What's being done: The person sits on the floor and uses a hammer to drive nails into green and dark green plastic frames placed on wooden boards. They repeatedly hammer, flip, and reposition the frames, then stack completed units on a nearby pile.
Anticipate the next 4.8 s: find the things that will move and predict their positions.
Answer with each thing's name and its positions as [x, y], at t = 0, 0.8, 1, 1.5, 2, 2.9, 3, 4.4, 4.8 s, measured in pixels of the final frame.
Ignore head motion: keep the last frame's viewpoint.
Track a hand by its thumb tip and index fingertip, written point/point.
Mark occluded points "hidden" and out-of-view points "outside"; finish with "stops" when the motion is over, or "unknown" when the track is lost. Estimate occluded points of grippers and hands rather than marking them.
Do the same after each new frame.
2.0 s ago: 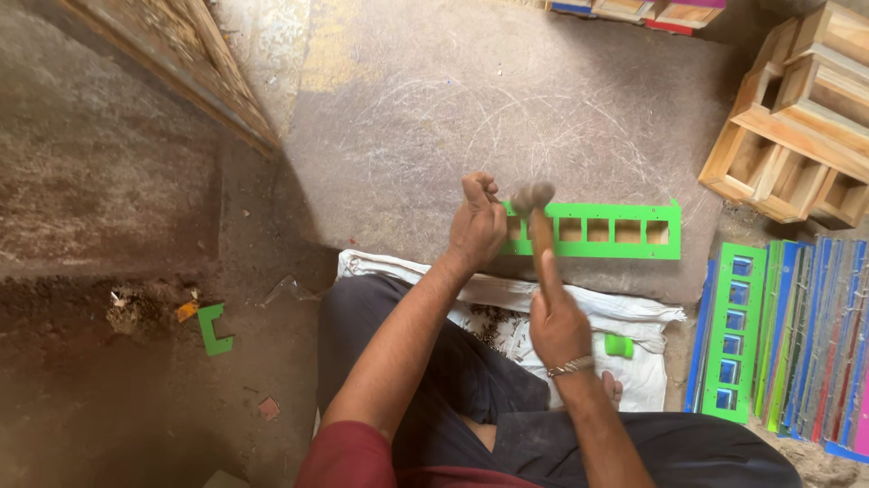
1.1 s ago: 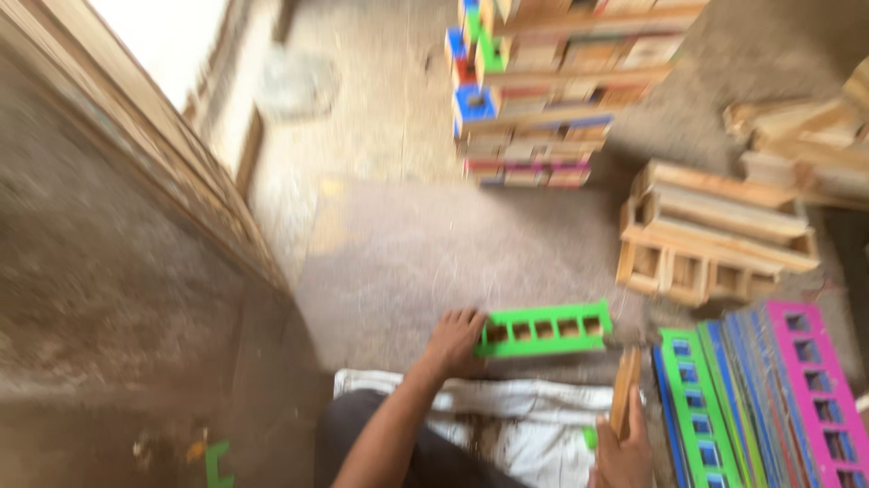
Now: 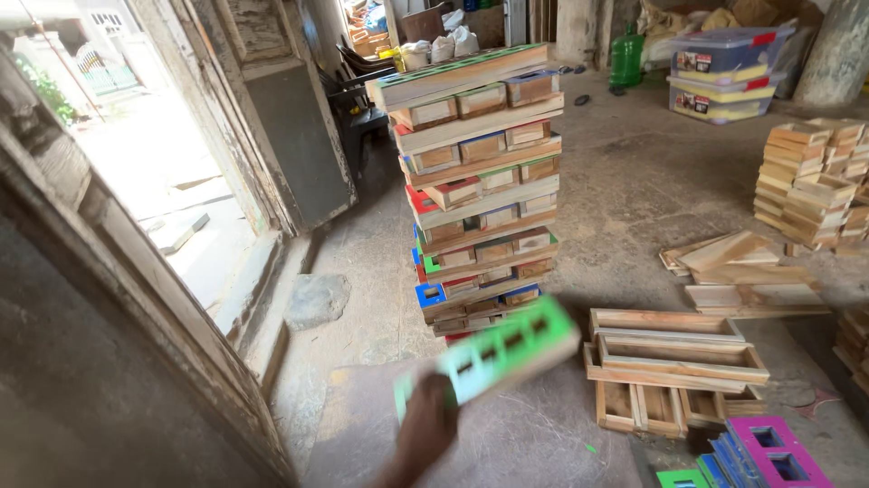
hammer with wooden handle: hidden hidden hidden [570, 464] outside outside outside outside outside
wooden box with green six-hole faceplate: [489, 358] [450, 48] [448, 39] hidden hidden hidden hidden hidden hidden
long open wooden box: [675, 380] [675, 380] [675, 380] [675, 380] [647, 346] [450, 482] [452, 482] [475, 479] [482, 480]
left hand: [458, 402]/[451, 388] [459, 61]/[433, 56] [453, 57]/[427, 49] [515, 113]/[504, 94] [619, 343]/[632, 323] outside/[433, 477] [448, 474]/[438, 469] [444, 476]/[448, 445] outside/[411, 483]
right hand: [551, 470]/[575, 435] [533, 401]/[557, 374] [532, 404]/[556, 377] outside/[575, 463] outside outside outside outside outside

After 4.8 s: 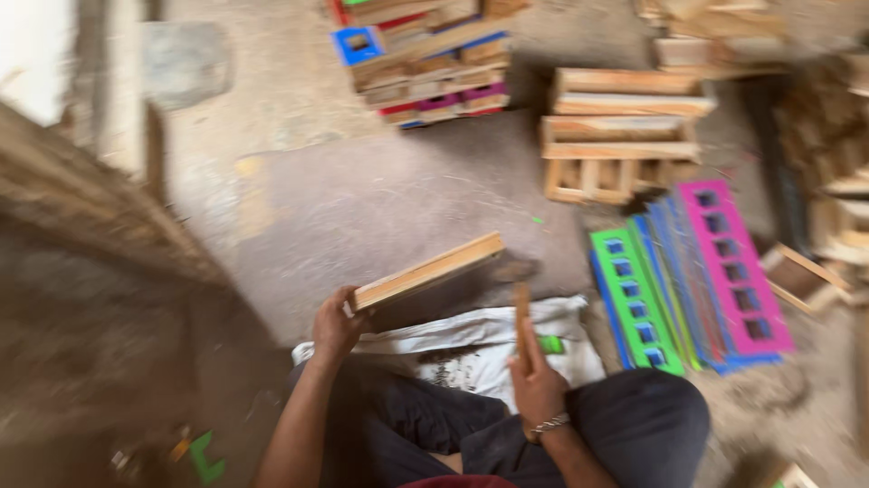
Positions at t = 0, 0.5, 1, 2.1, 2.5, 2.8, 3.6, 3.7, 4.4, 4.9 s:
hammer with wooden handle: [523, 314] [454, 306] [494, 290] [561, 281] stops
long open wooden box: [429, 275] [480, 257] [442, 255] [425, 279] [434, 274] [425, 283] [426, 276] [425, 278] [424, 262] [423, 259]
green six-hole plastic plate: [634, 304] [634, 304] [634, 304] [633, 275] [592, 233] [438, 278] [424, 278] [423, 277] [423, 257] [422, 253]
left hand: [374, 310]/[360, 291] [410, 298]/[399, 279] [388, 303]/[383, 297] [403, 306]/[406, 295] [408, 295]/[405, 284] [340, 291]/[335, 286] [363, 305]/[345, 288] [360, 303]/[345, 284] [354, 284]/[355, 247] [366, 286]/[353, 271]
right hand: [510, 359]/[531, 318] [448, 358]/[453, 322] [480, 326]/[505, 285] [615, 305]/[636, 305] [582, 289]/[598, 283] [457, 301]/[457, 284] [468, 304]/[494, 256] [473, 307]/[496, 259] [497, 274]/[472, 220] [477, 280]/[511, 227]

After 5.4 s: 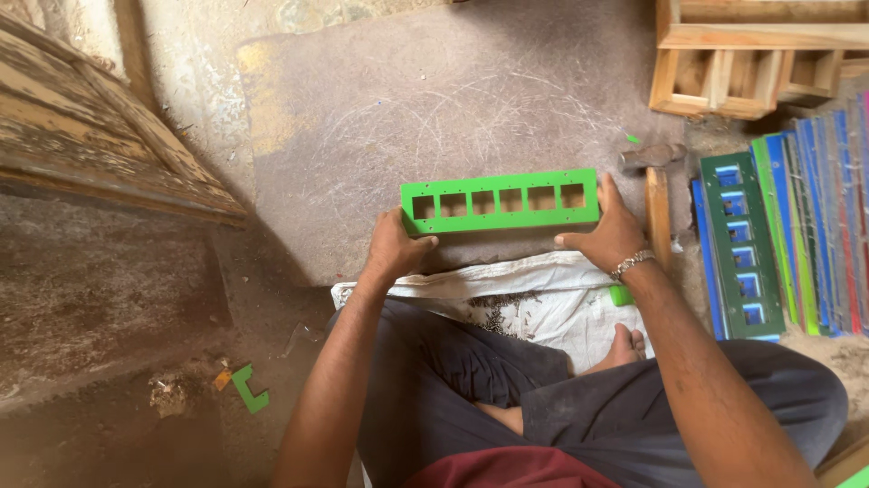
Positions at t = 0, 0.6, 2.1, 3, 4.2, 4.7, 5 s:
hammer with wooden handle: [657, 210] [649, 223] [647, 226] [642, 220] [613, 232] [608, 227] [614, 221]
left hand: [434, 239]/[416, 220] [507, 332]/[510, 320] [533, 314]/[527, 304] [568, 185]/[573, 175] [567, 183]/[553, 165] [566, 180]/[546, 164] [566, 180]/[544, 164]
right hand: [559, 242]/[614, 171] [637, 294]/[681, 244] [642, 292]/[678, 247] [635, 287]/[675, 239] [617, 286]/[646, 244] stops

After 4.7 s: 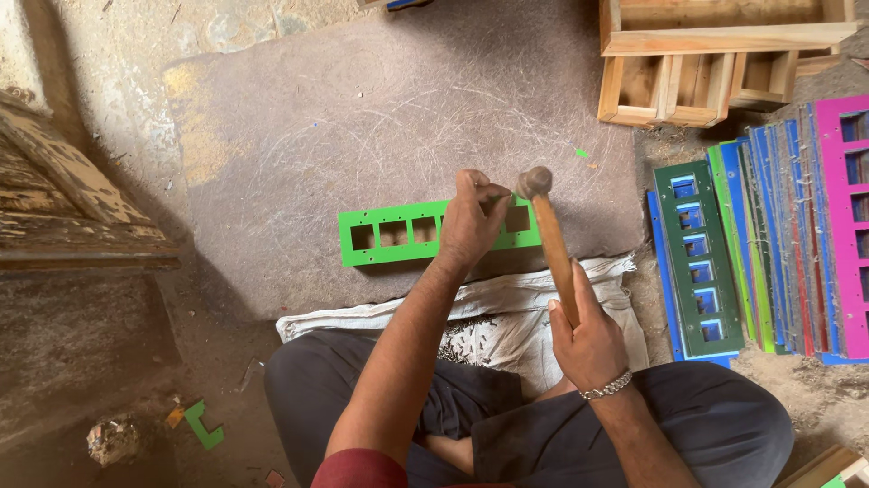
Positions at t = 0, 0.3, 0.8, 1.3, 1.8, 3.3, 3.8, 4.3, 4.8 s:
hammer with wooden handle: [551, 244] [556, 238] [547, 243] [736, 243] [594, 233] [616, 278] [621, 285] [625, 310] [621, 294]
long open wooden box: [437, 233] [437, 233] [437, 233] [437, 233] [437, 233] [452, 246] [483, 259] [494, 265] [494, 265]
green six-hole plastic plate: [437, 229] [437, 229] [437, 229] [437, 229] [437, 229] [452, 241] [482, 254] [493, 260] [493, 260]
left hand: [505, 198]/[482, 183] [505, 198]/[480, 184] [506, 198]/[481, 181] [493, 201]/[484, 183] [493, 205]/[483, 190] [380, 277]/[368, 205] [408, 282]/[398, 221] [483, 363]/[485, 357] [485, 341]/[478, 341]
right hand: [550, 307]/[577, 262] [552, 305]/[580, 260] [552, 308]/[580, 264] [624, 297]/[642, 282] [564, 292]/[584, 286] [599, 293]/[591, 293] [599, 299]/[592, 298] [600, 322]/[595, 321] [596, 310]/[592, 308]

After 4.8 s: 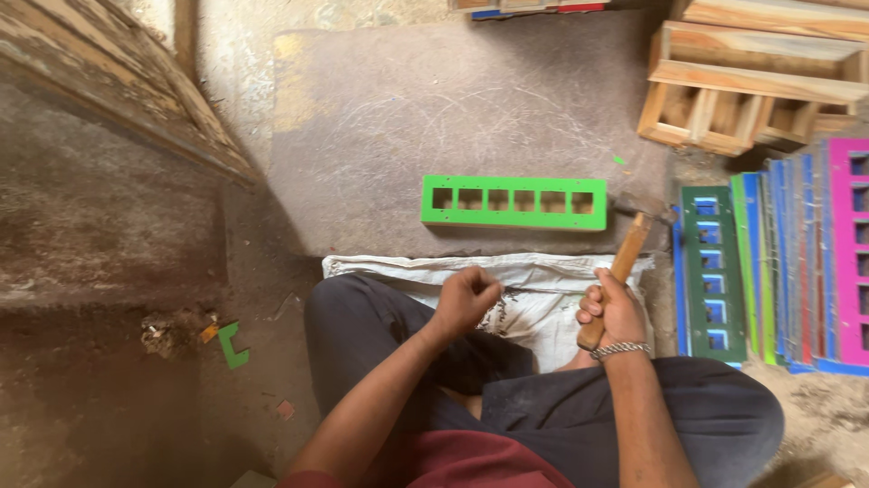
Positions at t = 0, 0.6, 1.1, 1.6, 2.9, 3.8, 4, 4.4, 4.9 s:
hammer with wooden handle: [625, 260] [633, 272] [637, 255] [627, 235] [489, 212] [518, 229] [511, 235] [611, 181] [515, 197]
left hand: [498, 285]/[490, 286] [457, 199]/[459, 197] [453, 174]/[453, 171] [454, 180]/[456, 174] [453, 181]/[431, 161] [439, 225]/[426, 160] [439, 217]/[429, 156] stops
right hand: [601, 271]/[597, 273] [608, 264]/[600, 274] [613, 270]/[604, 270] [580, 281]/[587, 279] [495, 259]/[514, 216] [515, 282]/[538, 244] [510, 284]/[533, 244] [532, 241]/[572, 206] [492, 241]/[522, 203]

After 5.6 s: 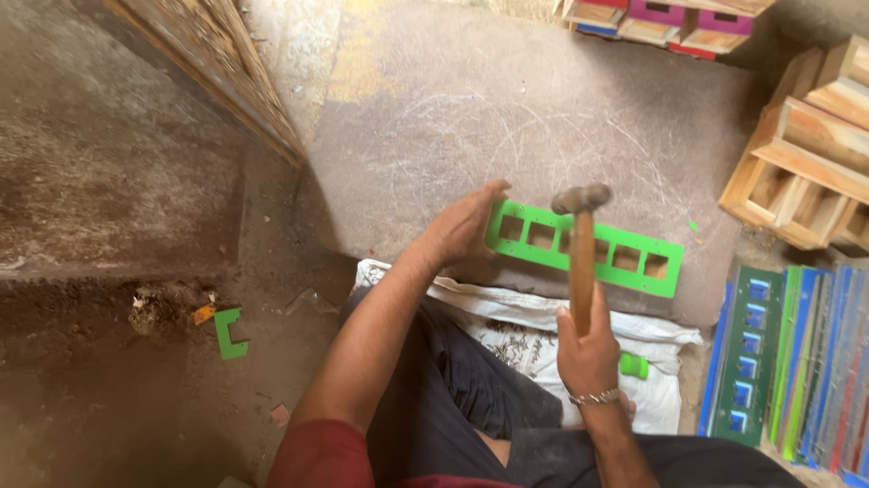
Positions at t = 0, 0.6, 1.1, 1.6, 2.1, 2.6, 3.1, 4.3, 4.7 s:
hammer with wooden handle: [582, 258] [700, 336] [711, 329] [661, 287] [652, 313] [655, 339] [631, 301] [676, 332] [667, 342]
long open wooden box: [584, 251] [571, 211] [565, 190] [518, 215] [519, 219] [530, 238] [525, 243] [522, 225] [520, 232]
green six-hole plastic plate: [584, 247] [576, 209] [567, 186] [519, 211] [520, 215] [539, 254] [537, 255] [522, 220] [521, 226]
left hand: [499, 252]/[504, 184] [558, 344]/[561, 288] [585, 233]/[619, 201] [570, 238]/[570, 182] [568, 246]/[567, 176] [555, 271]/[546, 226] [556, 265]/[543, 241] [561, 282]/[566, 230] [503, 339]/[510, 328]
right hand: [561, 310]/[598, 277] [663, 362]/[685, 343] [675, 350]/[683, 337] [635, 344]/[673, 318] [619, 357]/[655, 335] [646, 342]/[643, 329] [615, 351]/[651, 306] [654, 348]/[682, 324] [651, 351]/[679, 329]

